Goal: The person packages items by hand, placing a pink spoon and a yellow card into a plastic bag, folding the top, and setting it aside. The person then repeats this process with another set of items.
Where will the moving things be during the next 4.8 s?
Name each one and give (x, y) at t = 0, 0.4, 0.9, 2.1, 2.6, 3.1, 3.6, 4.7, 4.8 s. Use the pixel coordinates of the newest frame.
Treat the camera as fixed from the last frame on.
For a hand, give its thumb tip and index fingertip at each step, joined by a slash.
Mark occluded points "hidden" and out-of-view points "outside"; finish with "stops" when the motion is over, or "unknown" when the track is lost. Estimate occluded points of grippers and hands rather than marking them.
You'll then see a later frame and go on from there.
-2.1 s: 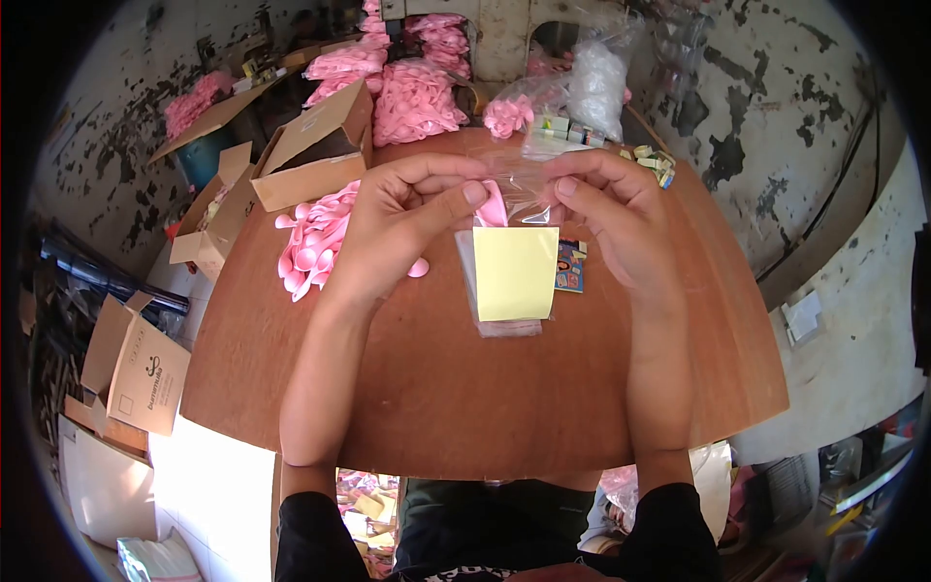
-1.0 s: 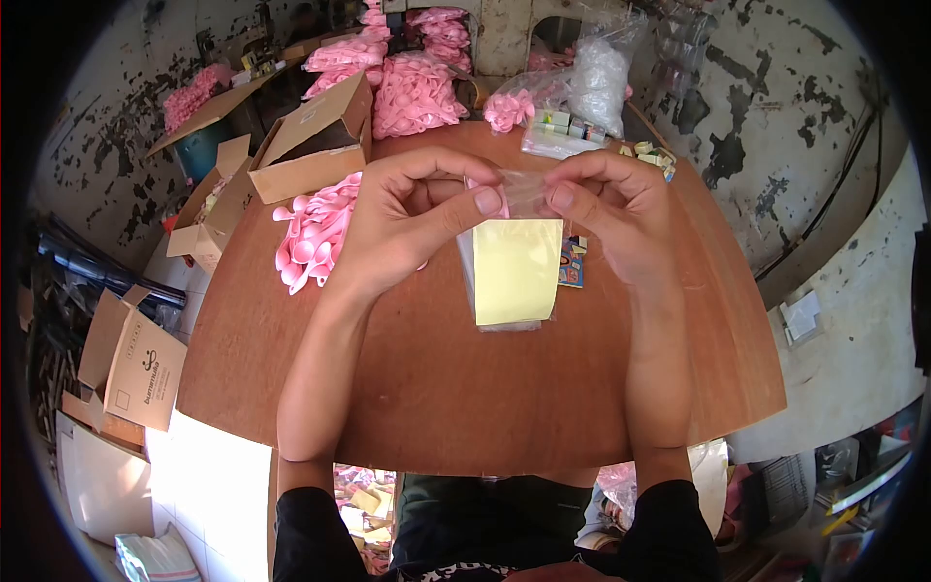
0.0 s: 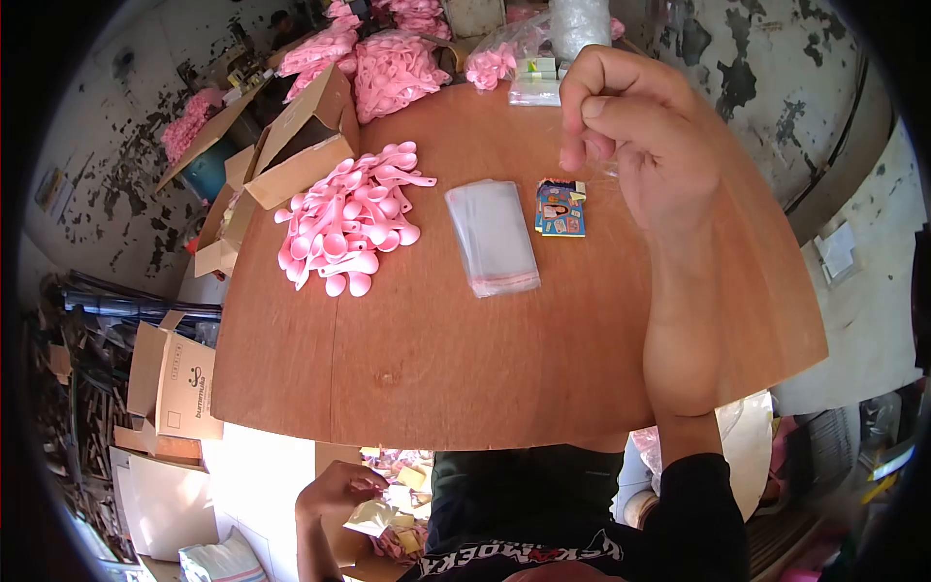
pile of pink spoons: (349, 218) (349, 218) (349, 218) (351, 224) (364, 219) (386, 214) stops
left hand: (381, 497)/(388, 487) (426, 539)/(451, 512) (455, 259)/(463, 246) (298, 188)/(297, 183) (326, 185)/(325, 174) (351, 179)/(351, 166) (303, 187)/(297, 174) (434, 328)/(438, 297) (459, 314)/(467, 279)
right hand: (586, 100)/(580, 133) (567, 62)/(564, 153) (501, 278)/(502, 272) (495, 268)/(497, 265) (498, 269)/(499, 267) (499, 270)/(501, 270) (501, 269)/(506, 269) (498, 280)/(504, 280) (486, 306)/(492, 305)

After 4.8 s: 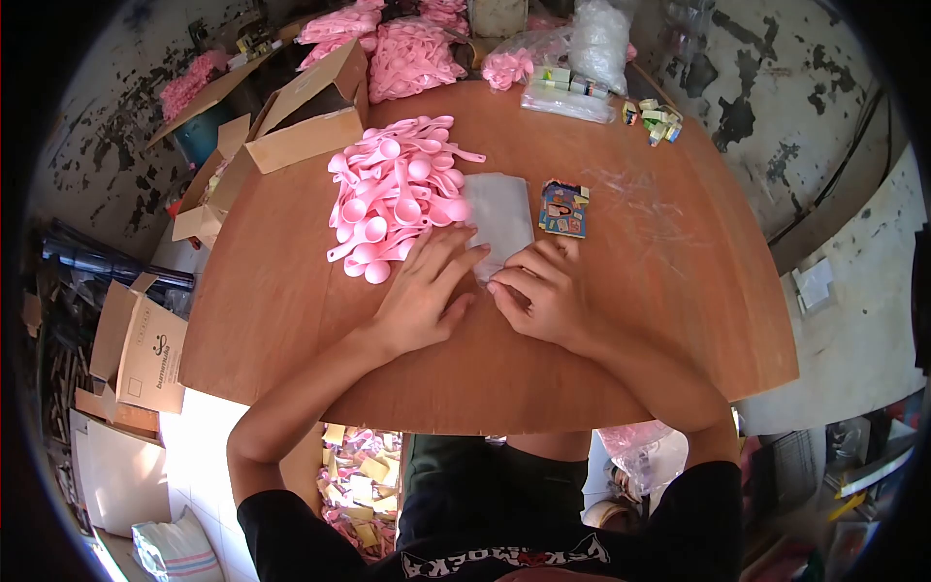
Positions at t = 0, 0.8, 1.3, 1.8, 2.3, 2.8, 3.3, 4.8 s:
clear plastic bag: (499, 221) (490, 246) (496, 251) (497, 259) (492, 294) (460, 341) (444, 343) (472, 353)
yellow card with printed front: (563, 210) (560, 211) (541, 217) (512, 240) (469, 301) (437, 357) (418, 376) (445, 379)
pink plastic spoon: hidden hidden hidden hidden hidden (407, 163) (457, 153) (434, 306)
left hand: (469, 292)/(484, 256) (467, 248)/(460, 219) (467, 253)/(461, 221) (474, 263)/(472, 231) (473, 279)/(485, 263) (443, 353)/(438, 313) (426, 356)/(416, 317) (451, 360)/(441, 312)
right hand: (498, 286)/(504, 286) (567, 235)/(569, 222) (574, 208)/(576, 199) (535, 221)/(536, 213) (495, 302)/(486, 280) (467, 317)/(441, 305) (467, 157)/(469, 147) (495, 252)/(480, 231)

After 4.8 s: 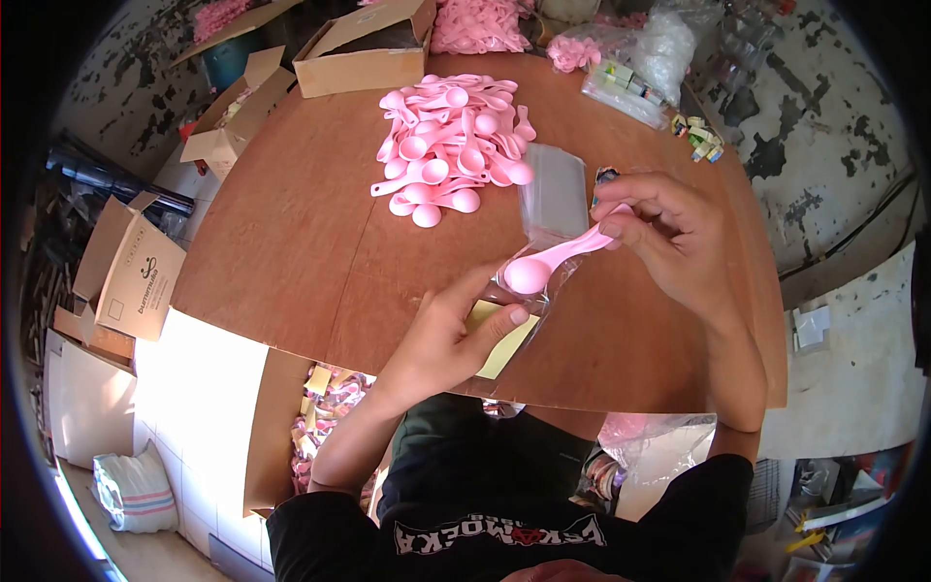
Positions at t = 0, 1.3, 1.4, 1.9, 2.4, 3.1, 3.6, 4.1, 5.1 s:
clear plastic bag: (516, 317) (535, 323) (540, 328) (540, 321) (534, 324) (543, 322) (554, 331) (558, 351) (488, 288)
yellow card with printed front: (499, 338) (523, 354) (529, 359) (529, 345) (523, 350) (533, 354) (539, 359) (554, 373) (481, 313)
pink plastic spoon: (561, 252) (596, 241) (602, 244) (598, 276) (563, 308) (572, 315) (579, 323) (575, 341) (512, 280)
left hand: (522, 317)/(519, 266) (535, 340)/(535, 248) (542, 341)/(542, 249) (551, 330)/(536, 230) (541, 327)/(511, 224) (553, 337)/(547, 259) (551, 343)/(551, 275) (549, 363)/(561, 300) (497, 293)/(476, 218)
right hand: (610, 216)/(601, 192) (635, 210)/(625, 190) (638, 214)/(629, 194) (620, 242)/(613, 223) (563, 295)/(564, 281) (572, 277)/(573, 268) (575, 283)/(583, 273) (592, 295)/(602, 291) (720, 208)/(714, 191)

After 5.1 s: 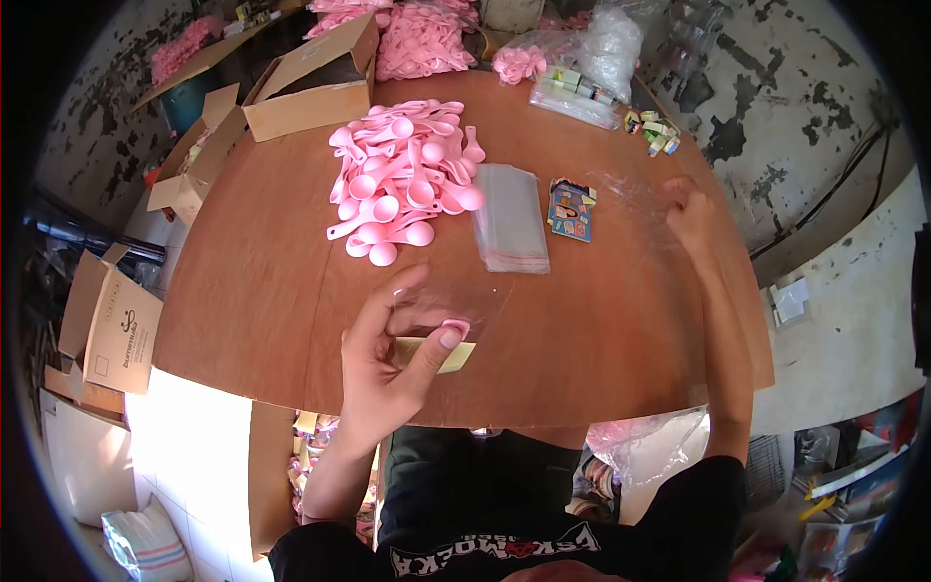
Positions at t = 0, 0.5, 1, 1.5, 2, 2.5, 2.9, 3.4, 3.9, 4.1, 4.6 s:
clear plastic bag: (441, 330) (444, 336) (480, 321) (507, 312) (506, 316) (493, 320) (503, 324) (492, 315) stops
yellow card with printed front: (436, 355) (442, 362) (475, 348) (505, 325) (498, 327) (491, 330) (504, 334) (492, 322) stops
pink plastic spoon: (454, 329) (461, 335) (498, 323) (521, 304) (522, 306) (520, 302) (524, 296) (503, 321) stops
left hand: (450, 333)/(420, 263) (460, 338)/(431, 271) (495, 328)/(472, 261) (514, 335)/(481, 252) (527, 348)/(512, 275) (517, 339)/(501, 285) (495, 312)/(491, 272) (480, 273)/(485, 273) (473, 272)/(480, 264) (468, 275)/(480, 265) (466, 277)/(479, 270)
right hand: (680, 203)/(671, 187) (743, 191)/(741, 204) (608, 212)/(605, 193) (543, 306)/(541, 278) (545, 299)/(545, 287) (527, 305)/(517, 288) (531, 292)/(519, 287) (515, 279)/(505, 270) (520, 276)/(508, 272) stops

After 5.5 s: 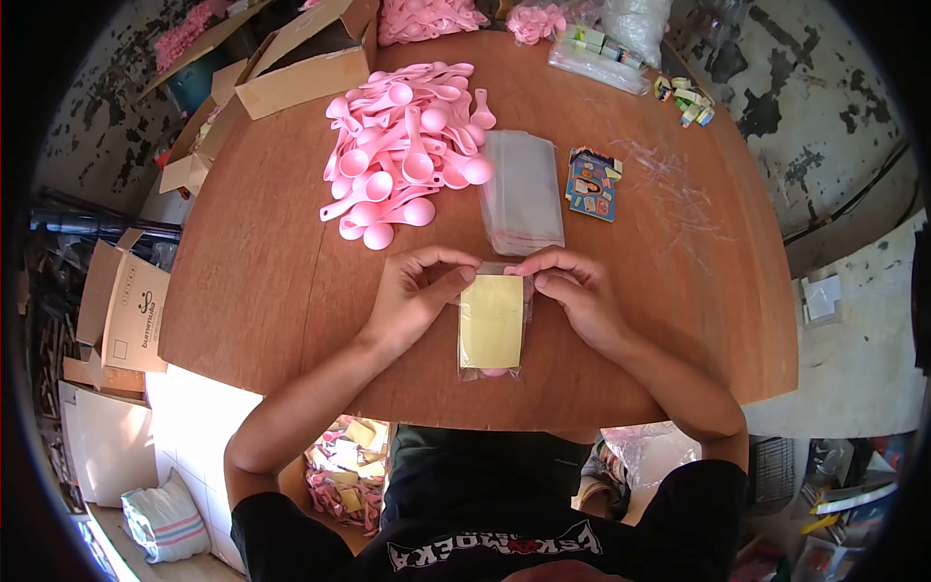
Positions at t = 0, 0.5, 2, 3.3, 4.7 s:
clear plastic bag: (492, 320) (491, 321) (493, 289) (413, 496) hidden
yellow card with printed front: (492, 322) (491, 321) (493, 289) (410, 499) hidden
pink plastic spoon: (502, 322) (501, 322) (503, 287) (433, 494) hidden
left hand: (470, 269)/(480, 266) (471, 273)/(474, 250) (477, 278)/(467, 233) (378, 502)/(383, 484) (487, 229)/(499, 180)
right hand: (534, 278)/(519, 274) (524, 285)/(514, 272) (536, 275)/(537, 235) stops

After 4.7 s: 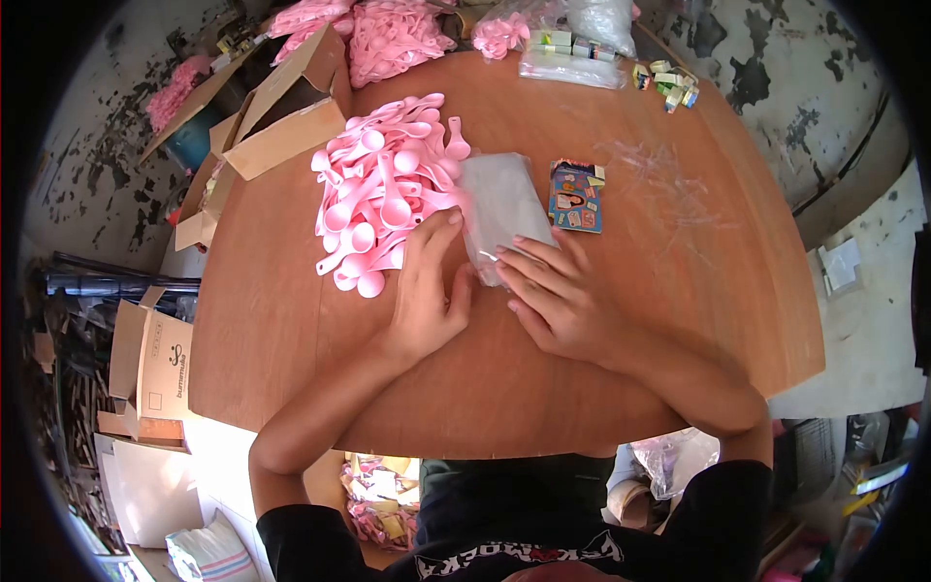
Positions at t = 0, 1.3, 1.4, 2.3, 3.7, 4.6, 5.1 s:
clear plastic bag: (505, 215) (499, 308) (498, 310) (501, 331) (481, 358) (470, 354) (473, 353)
yellow card with printed front: (576, 198) (581, 215) (573, 225) (502, 312) (486, 358) (478, 349) (477, 355)
left hand: (464, 267)/(462, 219) (495, 302)/(501, 306) (497, 304)/(504, 305) (507, 330)/(511, 324) (505, 321)/(507, 292) stops
right hand: (519, 304)/(504, 269) (622, 218)/(613, 201) (613, 224)/(607, 208) (534, 302)/(528, 276) (516, 336)/(503, 318) (516, 328)/(503, 312) (514, 337)/(500, 317)

